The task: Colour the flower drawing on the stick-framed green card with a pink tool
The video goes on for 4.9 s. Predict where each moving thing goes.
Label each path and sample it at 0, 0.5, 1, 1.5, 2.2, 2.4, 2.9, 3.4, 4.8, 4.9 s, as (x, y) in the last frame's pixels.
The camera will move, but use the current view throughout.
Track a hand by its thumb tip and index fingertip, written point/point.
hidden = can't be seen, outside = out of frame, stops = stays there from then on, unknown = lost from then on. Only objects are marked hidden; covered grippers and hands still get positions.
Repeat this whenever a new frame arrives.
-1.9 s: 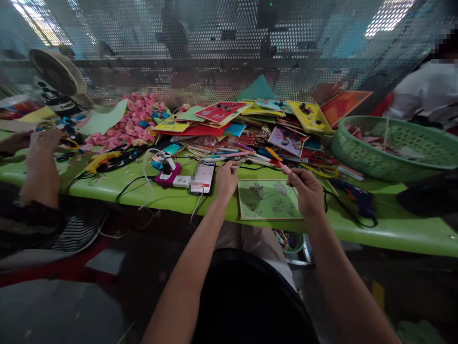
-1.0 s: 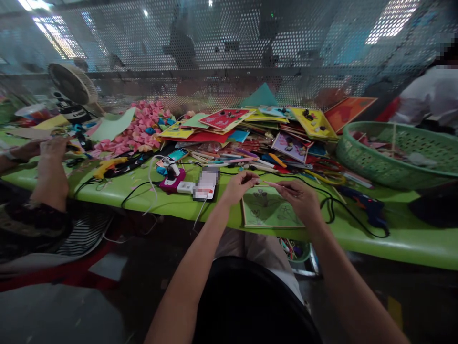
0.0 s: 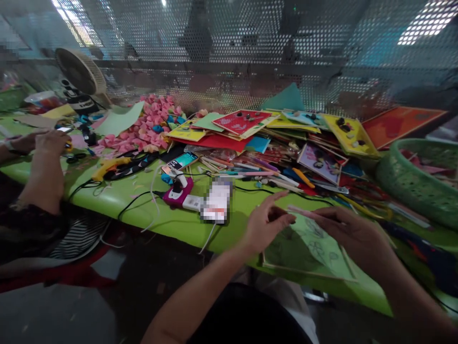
stick-framed green card with flower drawing: (308, 247) (308, 247) (308, 247) (308, 247) (308, 247) (308, 247) (308, 247) (308, 247) (306, 229) (304, 228)
pink pen: (309, 214) (260, 168) (254, 172) stops
purple pen: hidden hidden hidden hidden (292, 205) (305, 223) (356, 221) (341, 227) (329, 229) (333, 231)
left hand: (298, 216)/(292, 199) (296, 229)/(296, 230) (307, 247)/(314, 244) (305, 244)/(310, 243) (273, 205)/(269, 185) (290, 221)/(286, 224) (271, 196)/(270, 203) (267, 207)/(265, 205) (280, 196)/(294, 200) (277, 198)/(290, 204)
right hand: (314, 219)/(308, 216) (261, 168)/(257, 170) (268, 162)/(264, 163) (269, 166)/(272, 168) (302, 205)/(297, 204) (311, 225)/(300, 219) (369, 226)/(351, 227) (349, 234)/(335, 235) (329, 233)/(324, 226) (332, 235)/(329, 227)

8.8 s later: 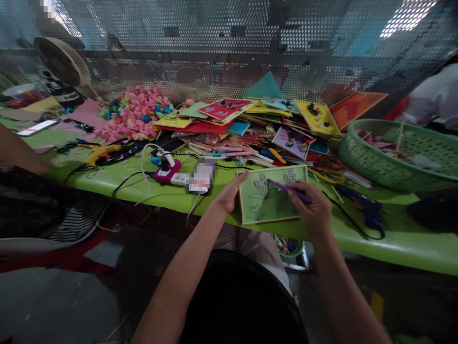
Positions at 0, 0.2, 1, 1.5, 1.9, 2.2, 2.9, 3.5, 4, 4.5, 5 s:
stick-framed green card with flower drawing: (273, 194) (273, 194) (273, 195) (273, 194) (272, 194) (273, 194) (273, 195) (273, 194) (275, 194) (275, 197) (273, 206)
purple pen: (291, 191) (291, 191) (288, 191) (288, 191) (288, 191) (287, 192) (290, 193) (290, 192) (299, 190) (300, 187) (300, 191)
left hand: (250, 172)/(259, 175) (249, 172)/(259, 175) (250, 172)/(260, 176) (250, 172)/(260, 175) (250, 172)/(260, 175) (250, 171)/(261, 175) (249, 172)/(259, 174) (249, 172)/(259, 174) (250, 170)/(260, 177) (249, 173)/(247, 168) (237, 170)/(240, 168)
right hand: (290, 192)/(287, 189) (289, 192)/(286, 189) (288, 192)/(285, 189) (286, 191)/(283, 189) (287, 193)/(284, 190) (287, 193)/(283, 191) (288, 194)/(285, 190) (288, 194)/(285, 191) (297, 193)/(296, 187) (302, 190)/(300, 187) (299, 193)/(299, 188)

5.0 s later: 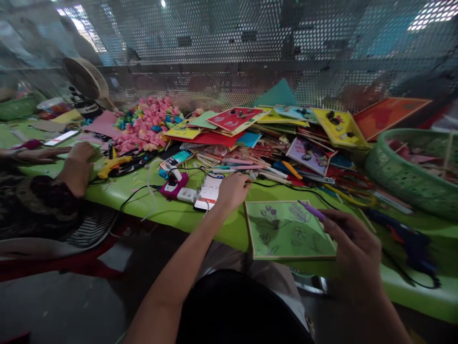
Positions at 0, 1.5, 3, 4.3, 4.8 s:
purple pen: (322, 217) (341, 160) (311, 177) hidden (299, 176)
left hand: (247, 185)/(252, 183) (265, 150)/(266, 150) (288, 171)/(280, 168) unknown
right hand: (322, 220)/(320, 213) (333, 164)/(327, 160) (311, 175)/(304, 175) unknown

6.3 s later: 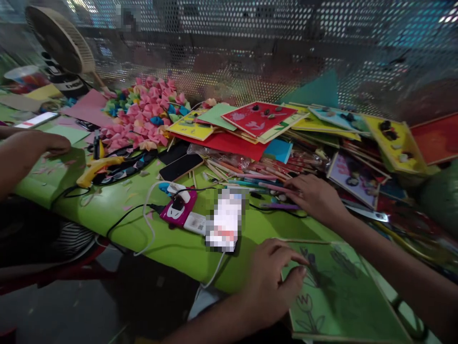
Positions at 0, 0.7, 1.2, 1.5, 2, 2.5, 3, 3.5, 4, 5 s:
pink pen: (278, 188) (334, 269) (399, 297) (373, 278) (364, 266) stops
left hand: (303, 273)/(310, 268) (305, 269)/(301, 260) (296, 292)/(285, 295) (324, 326)/(306, 314) (320, 319)/(304, 314) (320, 321)/(303, 316) (320, 321)/(304, 316) (317, 318)/(304, 314) stops
right hand: (287, 192)/(285, 189) (337, 273)/(328, 262) (389, 305)/(362, 288) (353, 281)/(350, 275) (346, 269)/(344, 269) (343, 268)/(343, 269) (343, 268)/(340, 268) stops

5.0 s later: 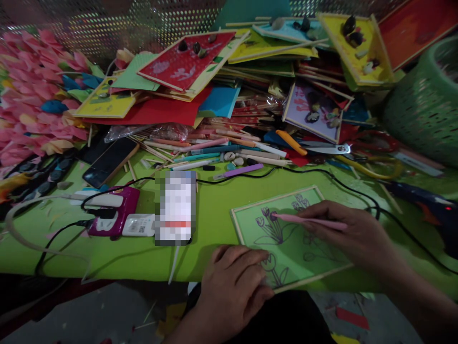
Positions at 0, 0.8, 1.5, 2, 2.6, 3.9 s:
pink pen: (311, 221) (313, 223) (313, 222) (315, 219) (305, 214) (304, 214)
right hand: (299, 223)/(298, 219) (300, 225)/(299, 223) (300, 224)/(299, 222) (301, 220)/(300, 218) (291, 215)/(292, 213) (293, 216)/(293, 214)

